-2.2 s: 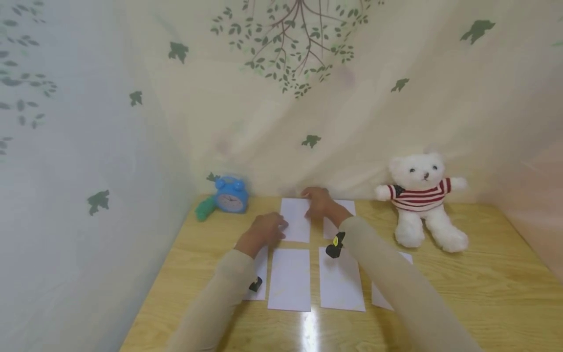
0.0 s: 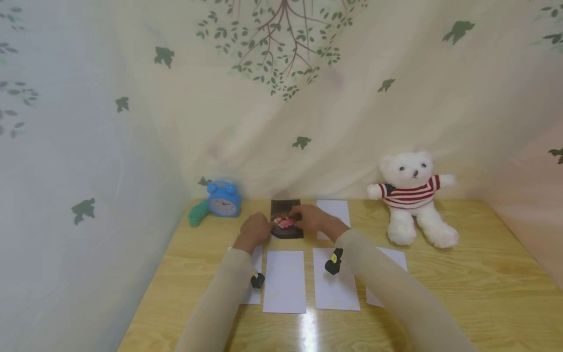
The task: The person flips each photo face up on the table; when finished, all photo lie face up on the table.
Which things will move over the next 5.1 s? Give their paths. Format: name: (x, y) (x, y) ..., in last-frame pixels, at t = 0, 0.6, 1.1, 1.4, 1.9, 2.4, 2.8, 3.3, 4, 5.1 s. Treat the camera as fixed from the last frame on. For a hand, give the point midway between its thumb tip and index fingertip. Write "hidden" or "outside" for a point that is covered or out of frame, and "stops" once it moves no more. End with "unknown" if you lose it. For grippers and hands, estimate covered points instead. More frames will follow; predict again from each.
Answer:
left hand: (271, 228) (269, 225) (289, 225) (319, 227) (323, 228) (322, 232) (337, 223) (341, 223) (329, 214) (272, 230)
right hand: (293, 220) (329, 201) (347, 206) (345, 207) (344, 204) (346, 198) (346, 196) (348, 196) (340, 201) (340, 207)

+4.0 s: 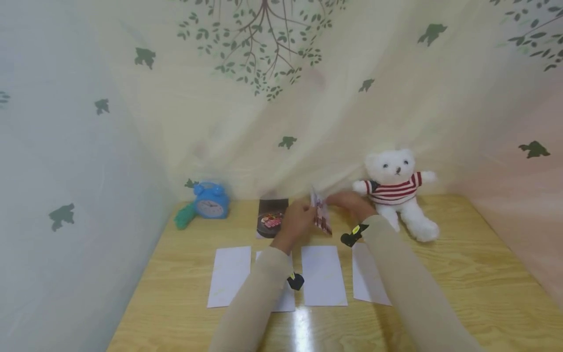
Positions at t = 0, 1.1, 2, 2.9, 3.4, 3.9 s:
left hand: (316, 213) (259, 229) (211, 292) (212, 293) (218, 291) (232, 283)
right hand: (327, 200) (327, 206) (266, 248) (249, 254) (245, 244) (242, 241)

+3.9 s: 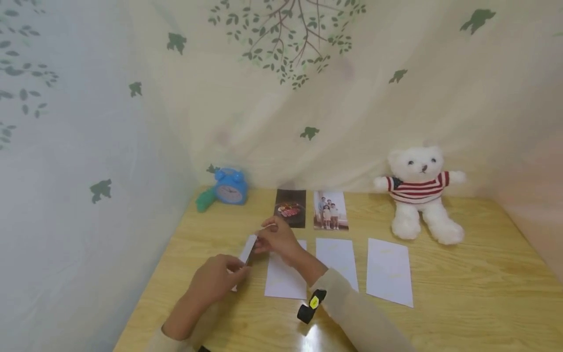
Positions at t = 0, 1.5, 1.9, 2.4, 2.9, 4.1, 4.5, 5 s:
ramen bowl photo: (247, 254) (240, 262) (234, 258) stops
pink sky silhouettes photo: (284, 272) (284, 272) (284, 272) (285, 263) (285, 260) (282, 257) stops
left hand: (249, 268) (236, 266) (269, 246) (278, 255) (288, 255) (271, 256) (272, 255) (300, 257)
right hand: (260, 230) (290, 241) (302, 249) (306, 248) (301, 233) (290, 242) (294, 241) (336, 240)

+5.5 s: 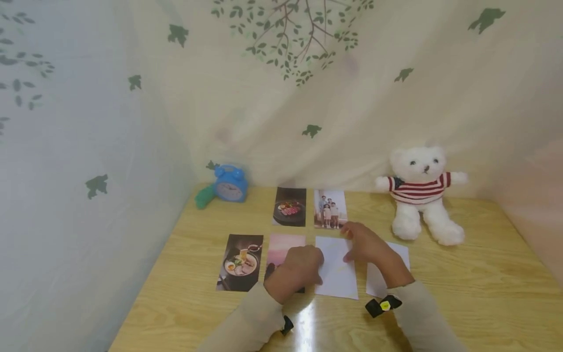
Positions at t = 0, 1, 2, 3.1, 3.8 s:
sunset photo: (336, 267) (338, 266) (334, 255) (332, 267) (328, 258)
left hand: (318, 277) (327, 281) (320, 263) (310, 264) unknown
right hand: (344, 247) (342, 237) (331, 253) (382, 250) unknown

